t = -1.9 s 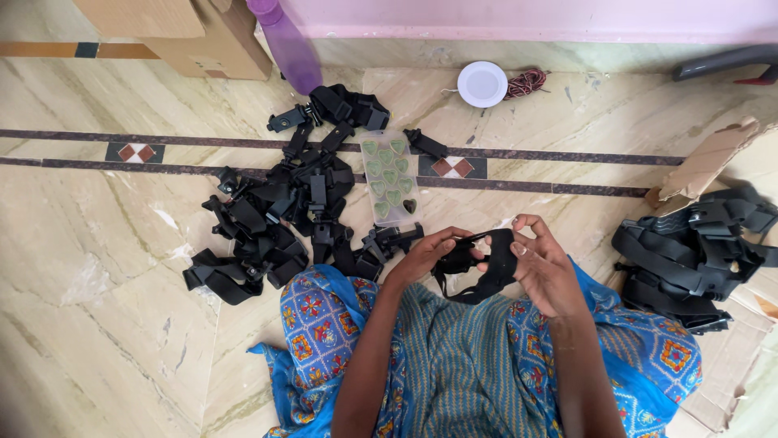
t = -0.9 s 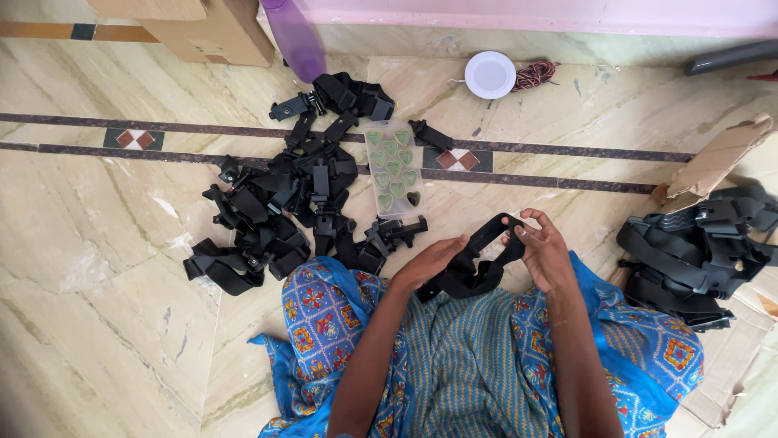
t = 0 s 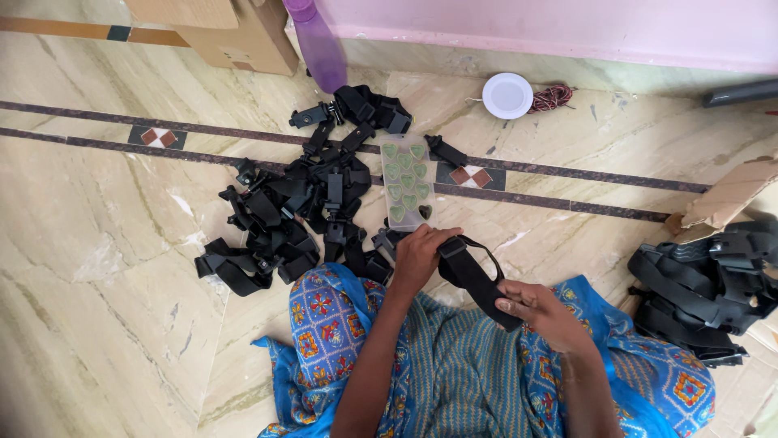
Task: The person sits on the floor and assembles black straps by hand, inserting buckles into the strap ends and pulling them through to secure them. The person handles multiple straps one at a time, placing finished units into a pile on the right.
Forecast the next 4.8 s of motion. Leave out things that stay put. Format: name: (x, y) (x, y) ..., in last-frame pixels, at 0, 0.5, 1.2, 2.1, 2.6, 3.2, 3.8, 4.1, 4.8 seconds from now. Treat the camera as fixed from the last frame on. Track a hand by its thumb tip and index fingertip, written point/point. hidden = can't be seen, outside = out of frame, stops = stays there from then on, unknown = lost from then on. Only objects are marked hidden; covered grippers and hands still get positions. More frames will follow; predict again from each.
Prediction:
left hand: (443, 248)/(459, 228) (431, 240)/(454, 223) (486, 293)/(472, 279) (473, 276)/(464, 267) (477, 275)/(471, 263) (483, 277)/(481, 268) (476, 269)/(474, 260) (474, 269)/(467, 263) (486, 275)/(480, 246)
right hand: (496, 304)/(489, 302) (538, 316)/(529, 319) (486, 287)/(475, 267) (478, 291)/(474, 269) (493, 285)/(483, 268) (495, 284)/(489, 264) (479, 270)/(479, 261) (486, 271)/(485, 266) (497, 265)/(488, 248)

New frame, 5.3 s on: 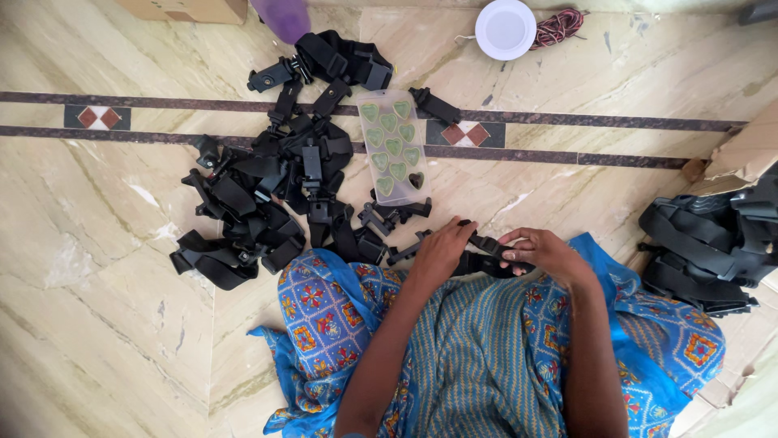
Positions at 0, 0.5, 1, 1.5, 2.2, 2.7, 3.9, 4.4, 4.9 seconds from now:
left hand: (457, 242)/(473, 220) (461, 236)/(477, 219) (487, 245)/(484, 223) (498, 244)/(478, 204) (476, 235)/(472, 207) (454, 218)/(463, 215) (477, 223)/(492, 229) (473, 224)/(485, 216) (474, 218)/(470, 227)
right hand: (505, 255)/(499, 245) (503, 275)/(493, 253) (508, 230)/(490, 244) (520, 234)/(510, 235) (510, 231)/(483, 236) (540, 212)/(519, 213) (586, 205)/(570, 191) (531, 231)/(527, 228) (505, 232)/(503, 230)

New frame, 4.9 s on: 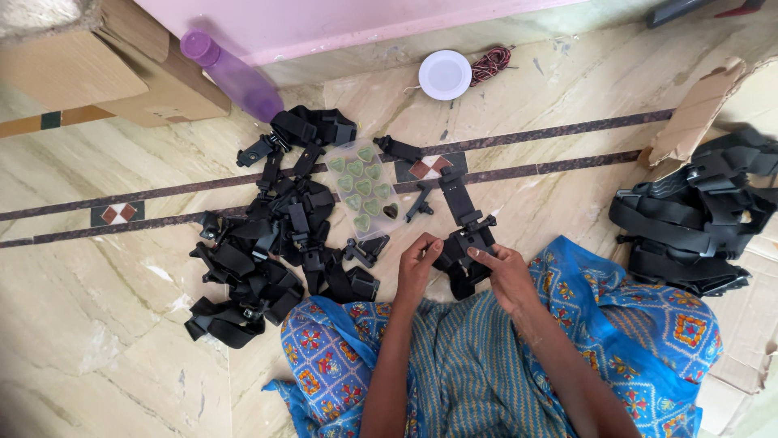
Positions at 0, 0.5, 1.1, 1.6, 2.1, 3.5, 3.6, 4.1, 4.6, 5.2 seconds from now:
left hand: (440, 243)/(441, 252) (432, 248)/(434, 261) (416, 243)/(444, 256) (374, 254)/(384, 264) (429, 245)/(459, 260) (453, 250)/(464, 246) (449, 262)/(462, 254) (446, 279)/(459, 271) (467, 307)/(486, 295) (484, 306)/(492, 290)
right hand: (473, 252)/(473, 250) (474, 250)/(470, 241) (495, 241)/(483, 249) (487, 254)/(477, 260) (535, 233)/(524, 232) (493, 206)/(458, 233) (497, 191)/(456, 216) (526, 167)/(515, 176) (557, 145)/(555, 154) (559, 151)/(552, 160)

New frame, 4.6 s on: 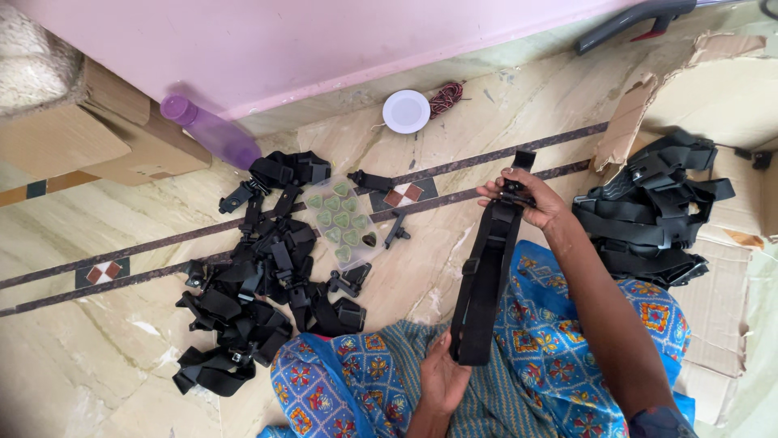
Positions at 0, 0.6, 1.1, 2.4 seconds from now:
left hand: (444, 333)/(461, 319) (460, 330)/(466, 313) (403, 289)/(392, 279) (438, 305)/(423, 290)
right hand: (506, 173)/(506, 181) (507, 178)/(503, 186) (462, 224)/(451, 240) (446, 256)/(443, 248)

